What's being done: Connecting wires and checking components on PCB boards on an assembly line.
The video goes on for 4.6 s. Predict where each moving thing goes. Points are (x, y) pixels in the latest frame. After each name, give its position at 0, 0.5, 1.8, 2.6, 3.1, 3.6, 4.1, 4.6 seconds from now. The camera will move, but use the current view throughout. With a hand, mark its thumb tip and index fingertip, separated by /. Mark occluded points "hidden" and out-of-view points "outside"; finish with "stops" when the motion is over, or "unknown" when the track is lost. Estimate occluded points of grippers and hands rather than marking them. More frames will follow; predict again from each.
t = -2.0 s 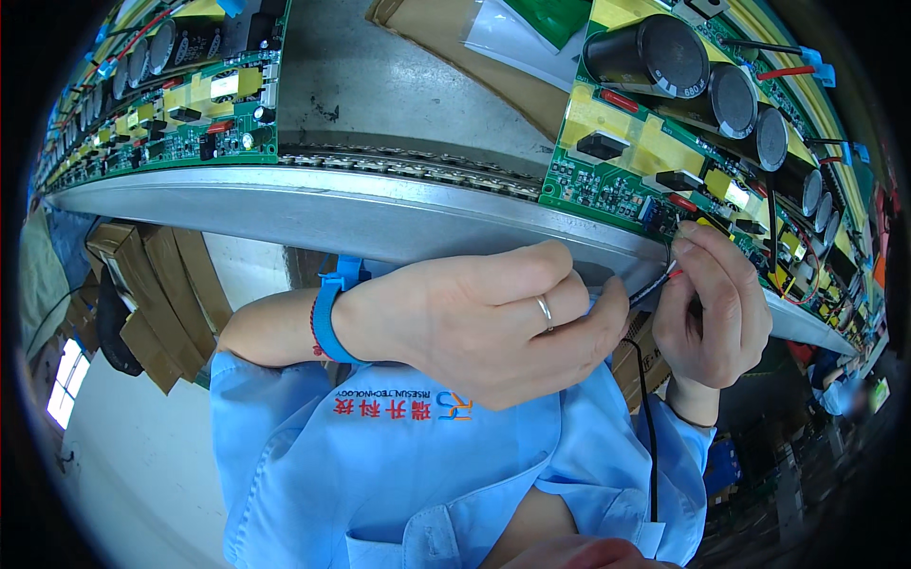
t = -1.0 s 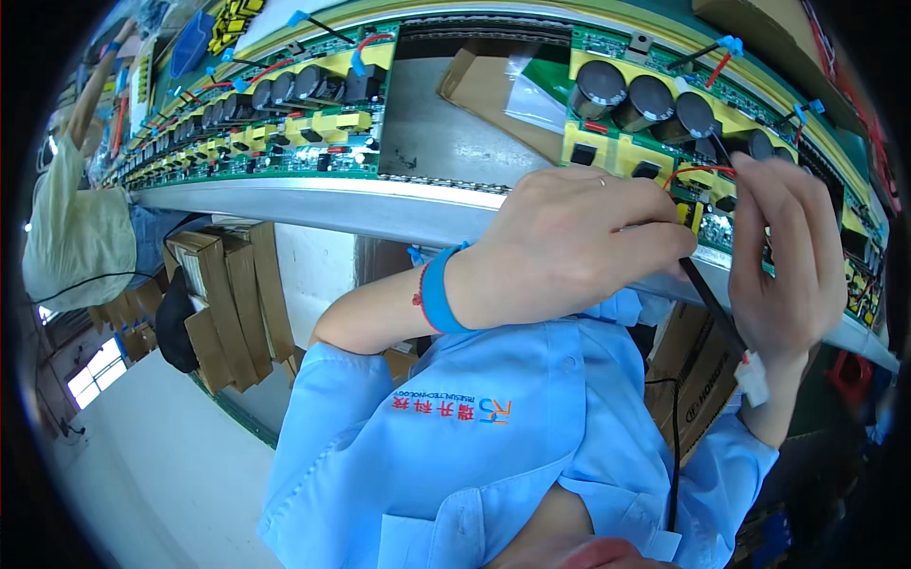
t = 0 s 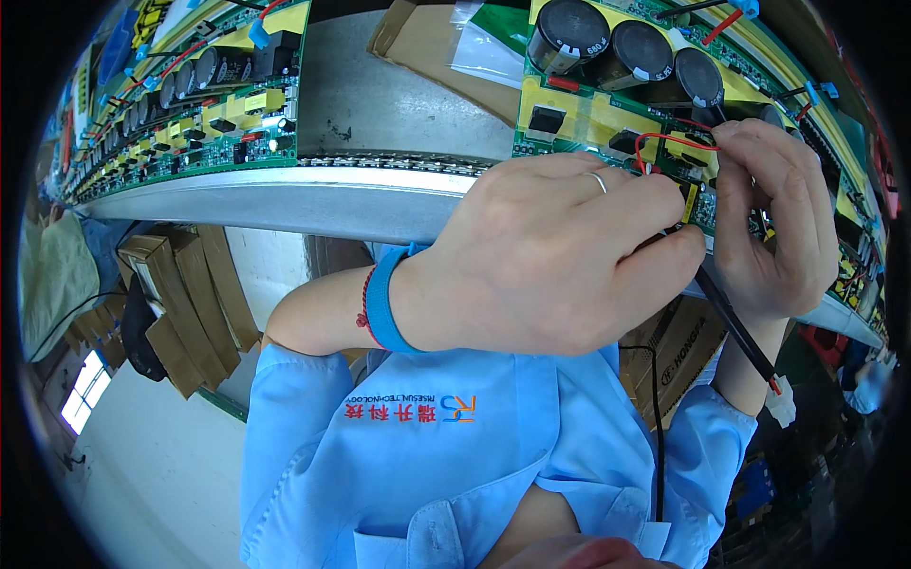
green circuit board with capacitors: (690, 135) (690, 135) (690, 135) (692, 148) (755, 176) (834, 249) (845, 249) (862, 275)
green circuit board with capacitors: (102, 154) (102, 154) (102, 154) (102, 154) (102, 154) (102, 154) (120, 172) (129, 150)
black cable with white connector: (715, 294) (718, 295) (767, 249) (676, 124) (676, 124) hidden hidden hidden
left hand: (638, 268)/(639, 245) (637, 262)/(630, 243) (664, 243)/(646, 228) (473, 103)/(500, 79) (556, 145)/(615, 122) (436, 106)/(469, 47) (158, 183)/(140, 176) (152, 179)/(141, 166)
right hand: (733, 149)/(727, 128) (730, 147)/(721, 126) (722, 131)/(714, 97) (658, 288)/(650, 264) (585, 234)/(577, 181) (740, 257)/(721, 205) (781, 258)/(770, 217) (821, 285)/(824, 246)

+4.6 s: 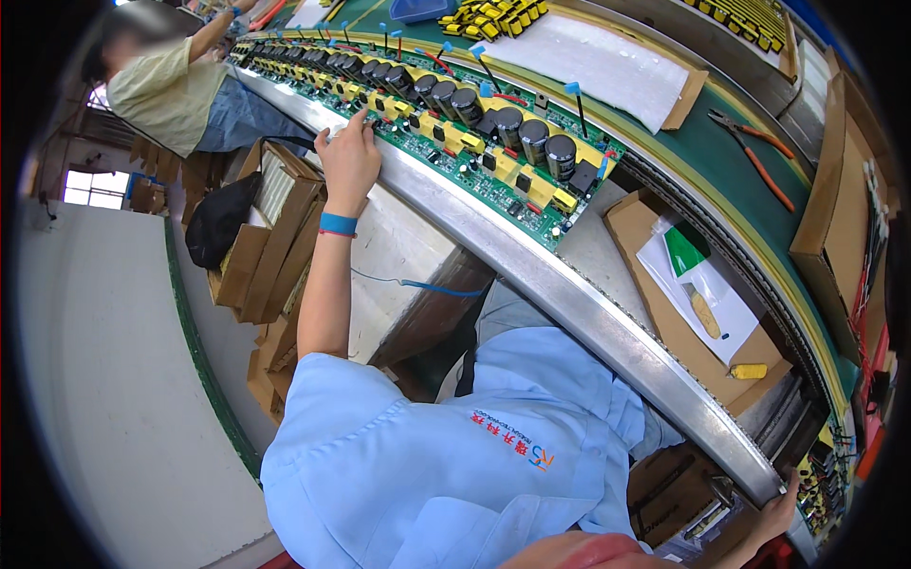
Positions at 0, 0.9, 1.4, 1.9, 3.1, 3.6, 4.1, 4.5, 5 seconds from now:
green circuit board with capacitors: (491, 142) (697, 299) stops
green circuit board with capacitors: (370, 88) (540, 174) (548, 167) stops
black cable with white connector: hidden hidden hidden (864, 409) (811, 442) (813, 417) (829, 345) (699, 281) (623, 477)
left hand: (367, 129)/(367, 111) (520, 268)/(544, 232) (495, 26)/(507, 6) (483, 24)/(497, 10) (715, 395)/(771, 395) (764, 432)/(786, 406) (750, 401)/(762, 384) (705, 372)/(721, 367) (667, 423)/(693, 422)
right hand: (783, 500)/(797, 469) (866, 250)/(874, 246) unknown

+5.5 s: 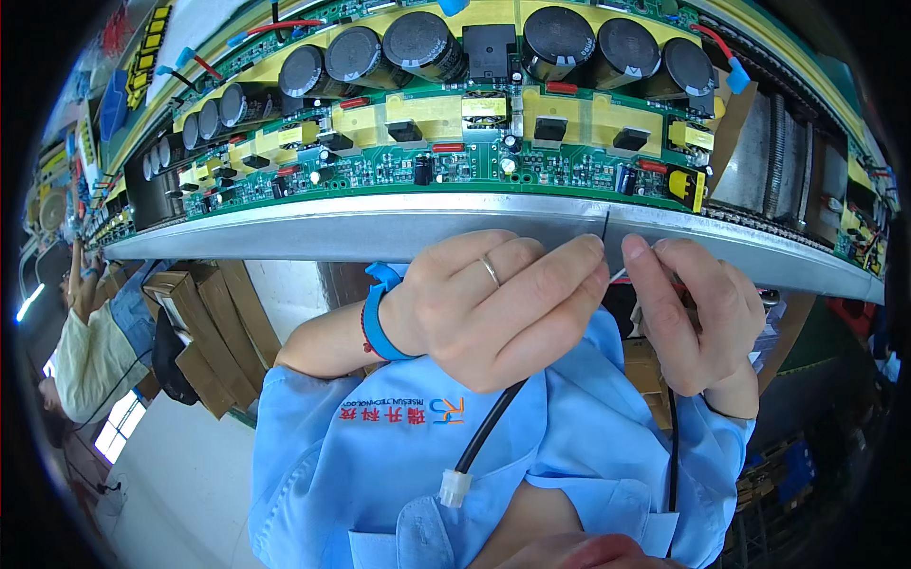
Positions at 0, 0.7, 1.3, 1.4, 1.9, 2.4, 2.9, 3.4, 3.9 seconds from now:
black cable with white connector: (512, 391) (544, 362) (581, 344) (603, 340) (624, 318) (645, 304) (625, 185) (584, 71) (569, 85)
left hand: (573, 286)/(591, 266) (597, 252)/(607, 228) (595, 251)/(616, 210) (597, 285)/(611, 239) (613, 383)/(605, 308) (616, 400)/(605, 317) (602, 270)/(591, 225) (597, 162)/(589, 141) (494, 72)/(492, 19)
right hand: (644, 262)/(637, 242) (653, 237)/(648, 217) (663, 222)/(659, 200) (670, 216)/(661, 196) (684, 219)/(674, 197) (694, 216)/(682, 195) (694, 205)/(678, 175) (682, 205)/(679, 187) (672, 196)/(669, 180)

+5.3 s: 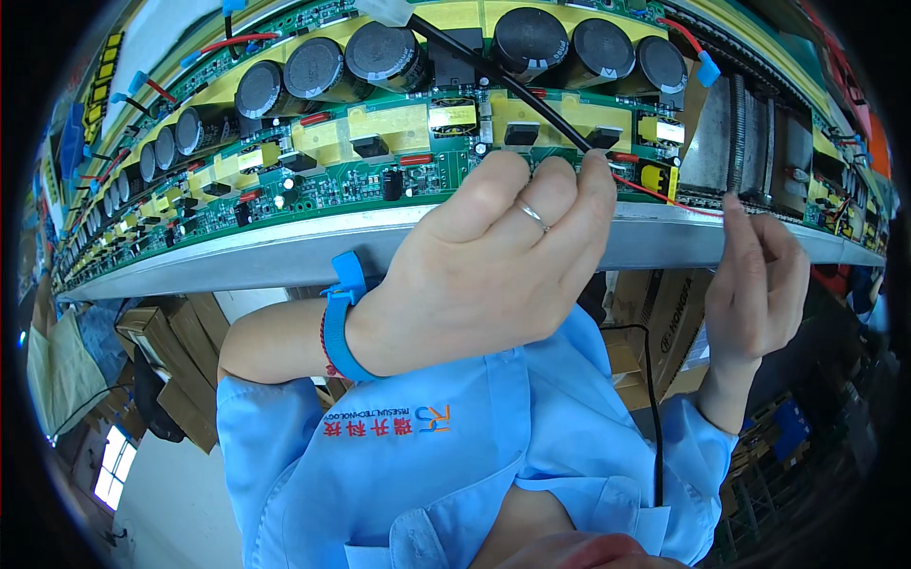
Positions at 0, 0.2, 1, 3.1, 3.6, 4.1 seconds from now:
black cable with white connector: (512, 85) (509, 86) (513, 85) (662, 108) stops
small yellow transformer: hidden hidden hidden (416, 179) (451, 176) hidden
left hand: (547, 232)/(579, 186) (547, 232)/(578, 192) (554, 251)/(570, 187) (386, 204)/(394, 147) (425, 199)/(444, 165) (539, 176)/(541, 181)
right hand: (734, 223)/(732, 197) (737, 188)/(735, 164) unknown

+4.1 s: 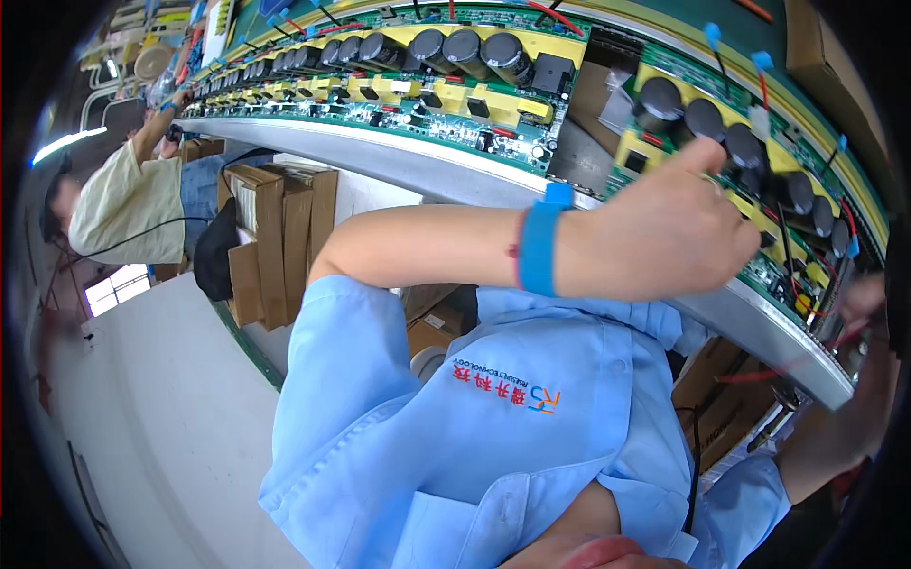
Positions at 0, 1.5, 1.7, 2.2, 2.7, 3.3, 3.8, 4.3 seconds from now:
black cable with white connector: (850, 320) (604, 333) (629, 371) (627, 352) (630, 349) (684, 315) (665, 341) (740, 368)
left hand: (710, 242)/(712, 244) (654, 261)/(678, 254) (666, 299)/(691, 289) (660, 297)/(680, 273) (664, 296)/(682, 269) (645, 312)/(689, 297) (653, 318)/(692, 299) (697, 304)/(722, 286)
right hand: (881, 306)/(863, 277) (776, 331)/(781, 280) (722, 330)/(732, 291) (712, 298)/(713, 279) (711, 293)/(713, 272) (725, 273)/(726, 255) (731, 268)/(727, 240) (823, 300)/(821, 263)

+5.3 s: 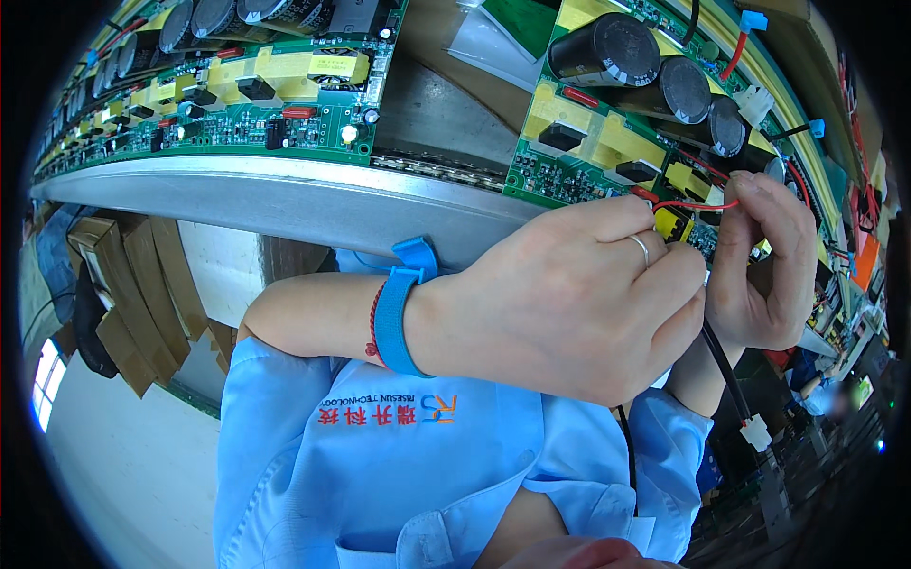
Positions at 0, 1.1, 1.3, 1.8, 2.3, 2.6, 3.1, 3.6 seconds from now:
green circuit board with capacitors: (705, 164) (705, 164) (705, 164) (720, 185) (760, 224) (778, 249) (792, 262) (807, 276)
green circuit board with capacitors: (171, 85) (171, 85) (171, 85) (171, 85) (171, 85) (171, 85) (189, 76) (200, 55)
black cable with white connector: (709, 339) (746, 309) (736, 179) (741, 193) (741, 193) hidden hidden hidden
left hand: (646, 311)/(648, 286) (673, 303)/(675, 269) (679, 230)/(670, 233) (491, 137)/(544, 84) (602, 183)/(677, 144) (534, 195)/(612, 174) (187, 162)/(182, 136) (200, 185)/(199, 133)
right hand: (730, 197)/(738, 180) (736, 203)/(750, 182) (791, 259)/(818, 244) (722, 276)/(742, 266) (594, 274)/(586, 226) (693, 270)/(686, 220) (721, 268)/(721, 239) (765, 296)/(770, 267)

